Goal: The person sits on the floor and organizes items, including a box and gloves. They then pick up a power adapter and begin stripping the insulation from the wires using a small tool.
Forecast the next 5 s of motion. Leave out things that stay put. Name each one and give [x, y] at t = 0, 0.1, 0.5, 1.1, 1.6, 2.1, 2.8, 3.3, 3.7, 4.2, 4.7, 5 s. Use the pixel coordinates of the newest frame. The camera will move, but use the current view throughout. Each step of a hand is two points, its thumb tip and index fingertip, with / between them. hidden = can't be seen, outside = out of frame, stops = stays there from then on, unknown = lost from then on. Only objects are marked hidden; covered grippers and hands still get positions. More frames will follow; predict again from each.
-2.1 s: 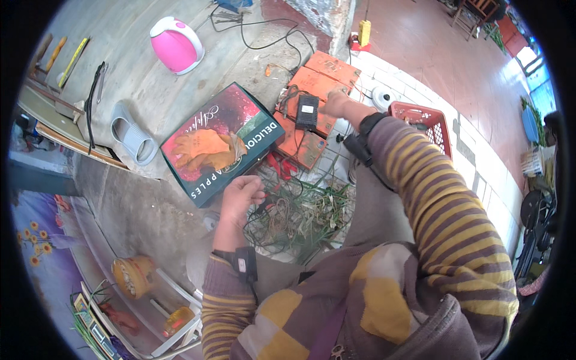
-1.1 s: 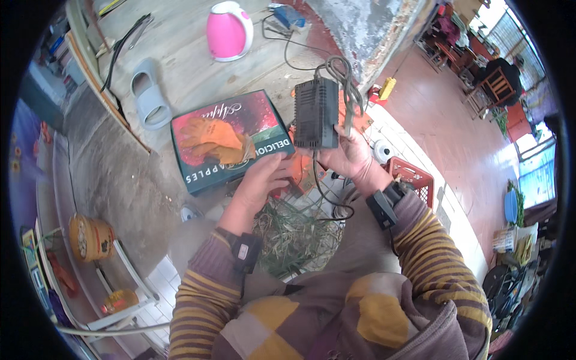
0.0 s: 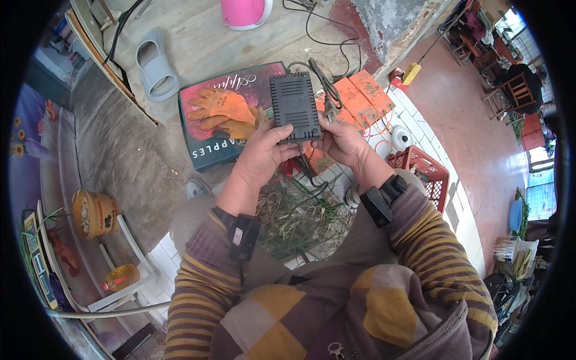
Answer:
black power adapter: [295, 107] [292, 108] [280, 101] [350, 91] [385, 84] [395, 80] [399, 82] [383, 83] [406, 88] [345, 140] [329, 130] [329, 130]
thin black cable: [311, 178] [311, 178] [311, 178] [311, 178] [330, 154] [331, 153] [333, 143] [325, 139] [316, 146] [315, 166] [303, 153] [310, 142]
left hand: [286, 123]/[297, 119] [284, 123]/[295, 120] [282, 122]/[284, 113] [319, 154]/[306, 126] [308, 156]/[307, 157] [308, 161]/[307, 154] [298, 138]/[308, 154] [294, 136]/[302, 146] [308, 181]/[305, 175] [289, 145]/[303, 149] [295, 139]/[305, 134] [295, 132]/[298, 132]
right hand: [320, 115]/[305, 116] [319, 116]/[305, 118] [316, 119]/[302, 120] [366, 89]/[337, 87] [411, 86]/[363, 73] [413, 86]/[369, 68] [404, 84]/[377, 70] [409, 84]/[375, 71] [432, 89]/[405, 72] [343, 126]/[341, 136] [326, 132]/[331, 132] [311, 152]/[310, 148]

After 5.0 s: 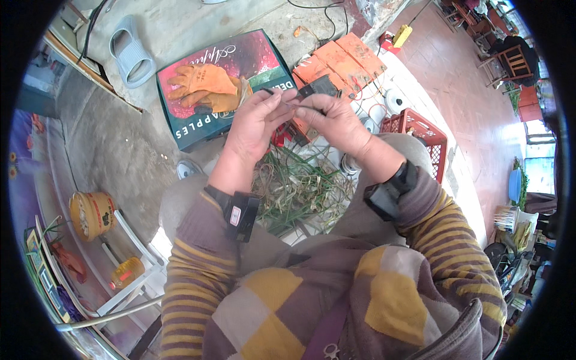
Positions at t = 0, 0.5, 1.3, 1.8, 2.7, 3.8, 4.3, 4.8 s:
thin black cable: [295, 105] [320, 94] [318, 92] [313, 105] [302, 89] [302, 91] [301, 90] [295, 97]
left hand: [278, 97]/[282, 97] [310, 105]/[314, 106] [312, 106]/[311, 109] [304, 114]/[302, 118] [285, 98]/[283, 98] [287, 92]/[286, 92] [283, 91]/[284, 92] [286, 94]/[290, 96]
right hand: [298, 117]/[297, 113] [327, 74]/[324, 87] [326, 67]/[330, 83] [328, 77]/[331, 90] [328, 75]/[315, 77] [322, 86]/[315, 91] [320, 83]/[316, 84] [304, 105]/[305, 100]

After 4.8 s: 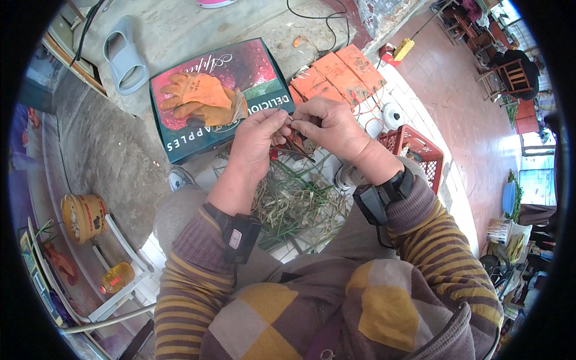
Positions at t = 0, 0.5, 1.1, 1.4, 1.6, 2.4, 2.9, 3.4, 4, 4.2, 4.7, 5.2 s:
thin black cable: [291, 117] [293, 115] [293, 115] [293, 115] [293, 115] [293, 114] [294, 115] [295, 114] [289, 116] [288, 120] [290, 140] [283, 138]
left hand: [282, 113]/[285, 115] [283, 114]/[287, 114] [285, 117]/[290, 118] [288, 118]/[290, 120] [289, 117]/[291, 120] [288, 116]/[290, 116] [283, 115]/[287, 116] [277, 117]/[279, 115] [273, 116]/[279, 114] [265, 114]/[271, 113] [248, 117]/[250, 116] [261, 103]/[270, 104]
right hand: [300, 125]/[302, 119] [302, 122]/[301, 115] [301, 122]/[300, 119] [298, 120]/[298, 116] [297, 120]/[302, 117] [296, 119]/[301, 115] [297, 117]/[302, 116] [302, 111]/[301, 112] [294, 114]/[294, 114] [300, 111]/[300, 112] [331, 106]/[331, 108] [318, 119]/[318, 123]

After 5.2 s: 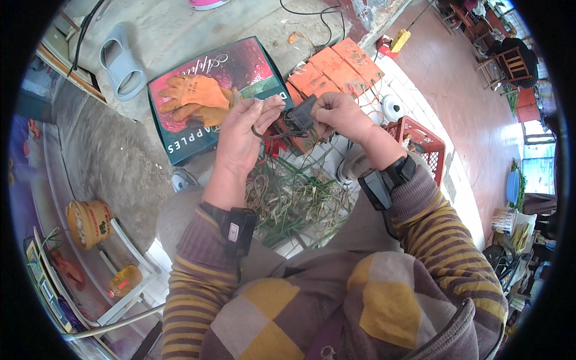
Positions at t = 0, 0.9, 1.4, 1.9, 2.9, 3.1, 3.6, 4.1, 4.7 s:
thin black cable: [281, 135] [283, 135] [290, 127] [303, 123] [322, 125] [324, 125] [325, 129] [336, 134] [366, 131]
left hand: [257, 101]/[266, 101] [256, 105]/[253, 113] [254, 107]/[251, 110] [251, 109]/[250, 110] [247, 114]/[245, 117] [246, 115]/[244, 119] [222, 116]/[221, 120] [195, 125]/[194, 126] [193, 124]/[188, 126]
right hand: [315, 114]/[316, 118] [302, 92]/[301, 96] [329, 92]/[329, 89] [362, 92]/[364, 88] [403, 97]/[402, 94] [410, 101]/[410, 99] [431, 119]/[432, 117] [453, 136]/[454, 136] [510, 147]/[510, 147]

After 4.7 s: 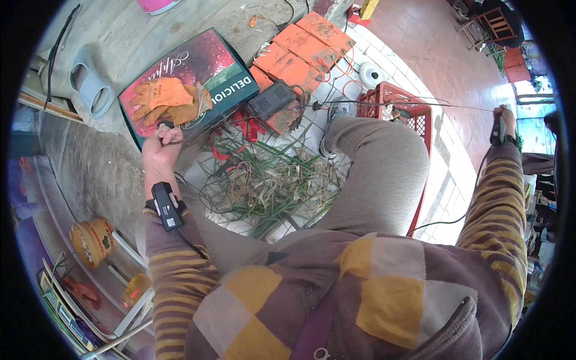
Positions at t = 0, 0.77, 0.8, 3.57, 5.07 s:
thin black cable: [337, 103] [411, 68] [413, 67] [318, 71] [256, 98]
left hand: [164, 126]/[159, 129] [171, 113]/[174, 112] [172, 112]/[176, 111] [278, 125]/[284, 115] [225, 92]/[233, 103]

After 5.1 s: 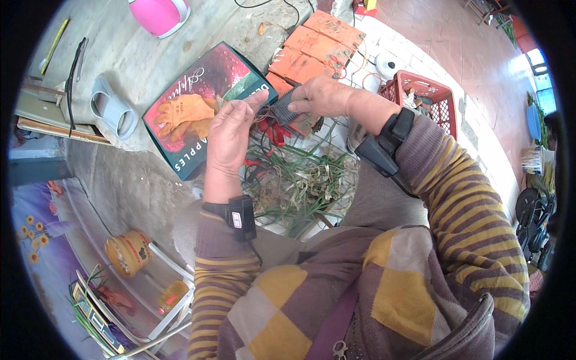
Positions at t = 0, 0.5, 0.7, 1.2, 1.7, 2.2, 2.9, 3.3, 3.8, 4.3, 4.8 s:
thin black cable: [273, 104] [267, 110] [267, 112] [270, 110] [319, 89] [268, 110] [242, 108] [272, 112] [273, 121] [276, 126] [276, 127]
left hand: [241, 103]/[250, 112] [212, 102]/[218, 111] [207, 110]/[212, 117] [207, 116]/[211, 121] [209, 123]/[213, 130] [192, 108]/[201, 118] [205, 102]/[226, 99] [275, 131]/[274, 133] [266, 127]/[260, 131] [270, 132]/[263, 140] [266, 138]/[258, 144]
right hand: [294, 108]/[299, 109] [293, 102]/[306, 105] [312, 90]/[328, 96] [329, 82]/[342, 88] [355, 74]/[366, 82] [337, 58]/[340, 57] [251, 117]/[252, 126] [275, 64]/[272, 80] [290, 112]/[295, 109] [291, 117]/[303, 113] [310, 106]/[316, 102]

